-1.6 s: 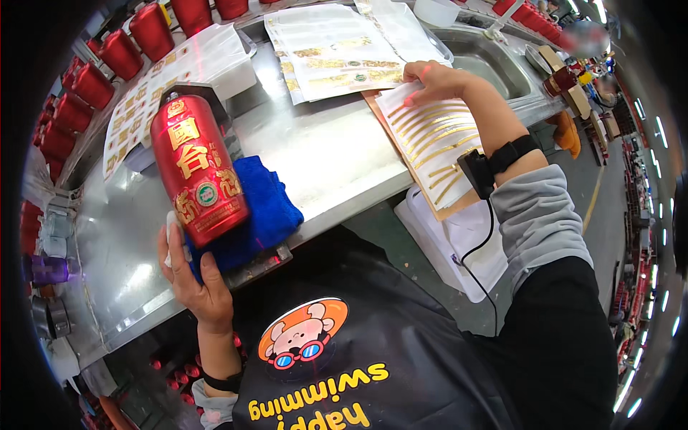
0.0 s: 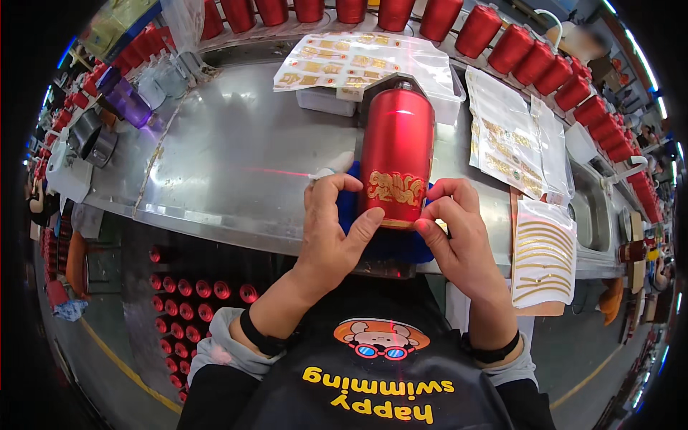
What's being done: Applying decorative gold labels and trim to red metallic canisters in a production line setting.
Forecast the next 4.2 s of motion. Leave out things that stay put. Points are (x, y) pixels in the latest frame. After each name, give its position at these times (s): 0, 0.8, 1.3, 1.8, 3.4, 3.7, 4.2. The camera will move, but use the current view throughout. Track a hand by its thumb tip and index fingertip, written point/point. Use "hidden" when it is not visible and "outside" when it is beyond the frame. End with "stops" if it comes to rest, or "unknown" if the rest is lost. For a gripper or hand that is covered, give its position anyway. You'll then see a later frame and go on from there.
gold trim strip: (397, 224) (405, 227) (413, 231) (421, 227) (412, 224) (405, 222) (404, 222)
dark green scraper: hidden (445, 227) hidden hidden (460, 226) (456, 223) (452, 222)
left hand: (380, 213)/(354, 185) (370, 252)/(376, 251) (381, 252)/(390, 255) (374, 241)/(385, 248) (364, 239)/(374, 246) stops
right hand: (418, 222)/(430, 220) (420, 234)/(428, 227) (428, 232)/(432, 235) (438, 227)/(440, 235) (434, 230)/(445, 237) (432, 228)/(441, 235) (429, 227)/(436, 233)

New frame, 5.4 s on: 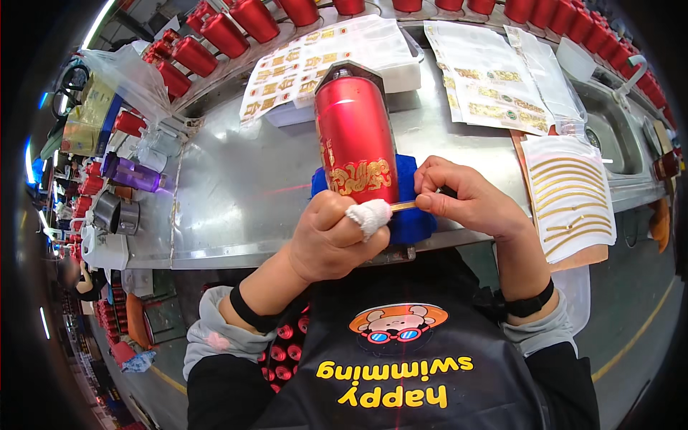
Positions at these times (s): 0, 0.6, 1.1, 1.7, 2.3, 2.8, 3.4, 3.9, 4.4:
gold trim strip: (401, 205) (385, 208) (383, 209) (391, 206) hidden hidden (367, 213) (373, 213) (365, 214)
dark green scraper: (447, 192) (436, 192) (433, 194) (431, 193) (430, 195) (427, 195) (416, 199) stops
left hand: (362, 235)/(371, 237) (354, 238)/(363, 238) (356, 236)/(366, 237) (360, 231)/(373, 232) (366, 235)/(379, 232) (366, 232)/(377, 235) (363, 216)/(331, 165) (361, 244)/(351, 227) (345, 249)/(338, 225)
right hand: (417, 205)/(436, 207) (406, 203)/(424, 205) (403, 206)/(420, 204) (400, 206)/(418, 204) (398, 207)/(415, 203) (397, 204)/(414, 200) (390, 218)/(400, 189) stops

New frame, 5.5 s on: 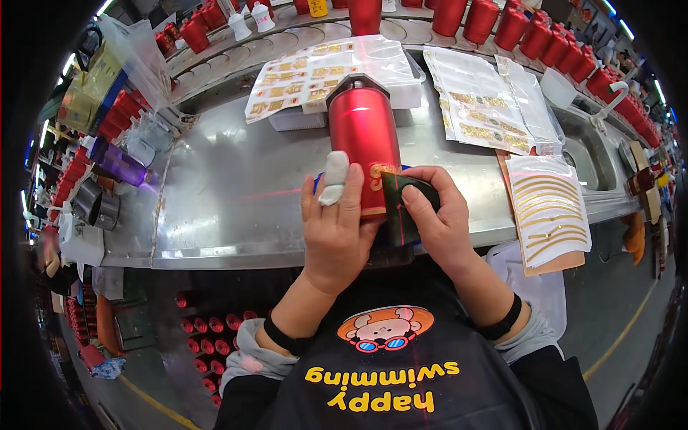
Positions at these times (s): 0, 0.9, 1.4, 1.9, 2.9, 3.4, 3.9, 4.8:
red metallic bottle: (363, 148) (367, 152) (363, 152) (358, 164) (335, 199) (344, 175) (351, 156) (346, 167)
gold trim strip: (372, 212) (372, 212) (368, 213) (365, 231) (360, 268) (358, 245) (352, 218) (357, 234)
dark green scraper: (404, 206) (410, 206) (439, 186) hidden hidden (578, 97) (654, 235) hidden
white cover sheet: (529, 102) (529, 102) (529, 102) (529, 102) (520, 95) (550, 79) (642, 191) hidden
left hand: (371, 219)/(356, 169) (376, 216)/(336, 156) (371, 214)/(324, 157) (362, 227)/(314, 174) (345, 269)/(291, 208) (351, 241)/(303, 185) (350, 218)/(304, 164) (348, 230)/(302, 177)
right hand: (408, 190)/(407, 175) (411, 192)/(408, 178) (444, 192)/(437, 165) (552, 158)/(558, 165) (537, 91)/(539, 91) (572, 78)/(572, 77) (660, 222)/(659, 219) (560, 142)/(548, 135)

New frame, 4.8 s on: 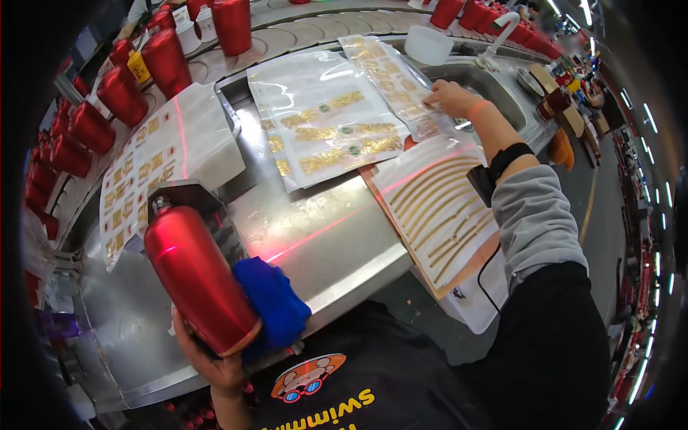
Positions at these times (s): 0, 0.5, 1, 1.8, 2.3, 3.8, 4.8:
red metallic bottle: (200, 279) (206, 278) (199, 280) (196, 275) (199, 275) (210, 269) (211, 268)
gold square-seal label: hidden (449, 98) (334, 134) (221, 248) (229, 278) (204, 255) (204, 255)
left hand: (231, 346)/(172, 308) (236, 348)/(175, 308) (236, 350)/(167, 304) (220, 336)/(198, 326) (256, 326)/(184, 307) (170, 248)/(167, 219) (174, 253)/(169, 221)
right hand: (445, 104)/(428, 101) (446, 104)/(455, 105) (329, 141)/(324, 133) (237, 243)/(240, 241) (248, 278)/(250, 266) (224, 277)/(188, 242) (224, 280)/(197, 237)

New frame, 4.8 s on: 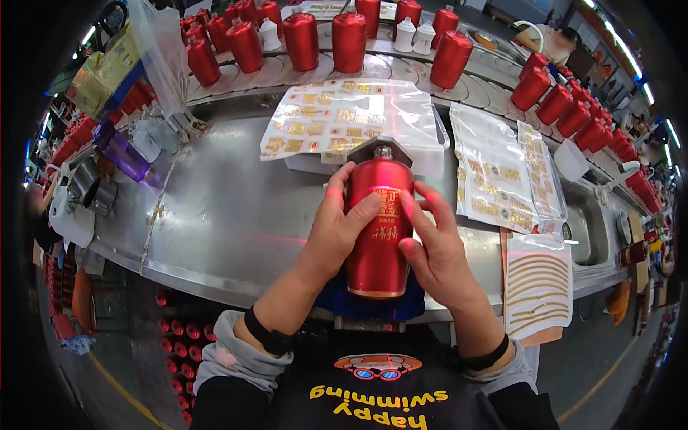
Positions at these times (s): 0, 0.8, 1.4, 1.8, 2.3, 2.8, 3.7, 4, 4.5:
red metallic bottle: (380, 226) (379, 226) (380, 225) (380, 230) (382, 226) (382, 227) (381, 235) (379, 240) (295, 268)
gold trim strip: (376, 293) (376, 295) (375, 291) (376, 293) (378, 293) (377, 292) (377, 295) (375, 308) hidden
dark green scraper: hidden hidden (448, 211) (398, 189) (415, 197) (399, 169) (372, 202) hidden hidden
gold square-seal label: (385, 213) (386, 213) (386, 210) (390, 223) (391, 213) (392, 214) (390, 234) (386, 235) hidden
left hand: (373, 194)/(357, 167) (380, 200)/(355, 170) (377, 202)/(355, 168) (378, 211)/(353, 171) (384, 306)/(341, 217) (383, 302)/(336, 218) (338, 243)/(348, 211) (374, 156)/(392, 173) (279, 291)/(264, 255)
right hand: (398, 241)/(401, 197) (401, 240)/(405, 195) (433, 215)/(440, 185) (390, 183)/(395, 168) (401, 231)/(399, 218) (388, 187)/(395, 175) (373, 167)/(383, 153) (422, 62)/(410, 53) (380, 14)/(380, 13)

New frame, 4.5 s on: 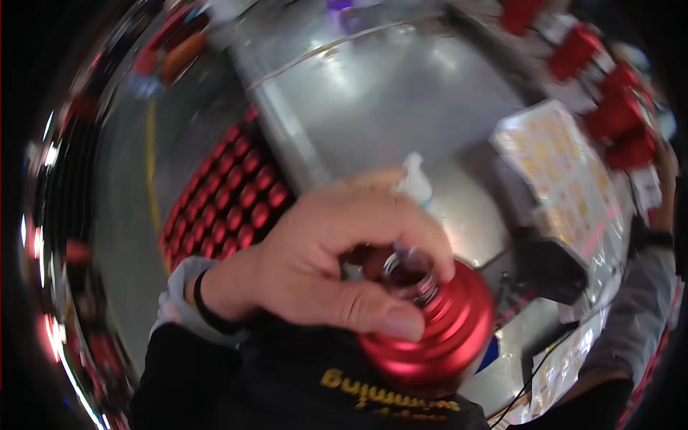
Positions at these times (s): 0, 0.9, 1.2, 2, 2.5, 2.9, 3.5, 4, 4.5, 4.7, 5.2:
red metallic bottle: (430, 322) (287, 149) (277, 130) hidden hidden hidden hidden hidden hidden hidden hidden
red metallic bottle: hidden hidden hidden (614, 408) (480, 410) (492, 337) (501, 330) (495, 325) (508, 328) stops
gold large-character label: hidden hidden hidden hidden hidden hidden hidden hidden (603, 328) (575, 367) (534, 370)
left hand: (399, 362)/(422, 280) (289, 143)/(284, 139) (278, 127)/(274, 127) (284, 142)/(276, 133) (384, 371)/(447, 380) (425, 371)/(497, 329) (438, 353)/(506, 310) (433, 354)/(498, 301) (437, 351)/(515, 327) (438, 349)/(502, 287) (435, 359)/(507, 286)
right hand: (654, 136)/(653, 134) (669, 244)/(667, 238) (673, 204)/(671, 202) unknown

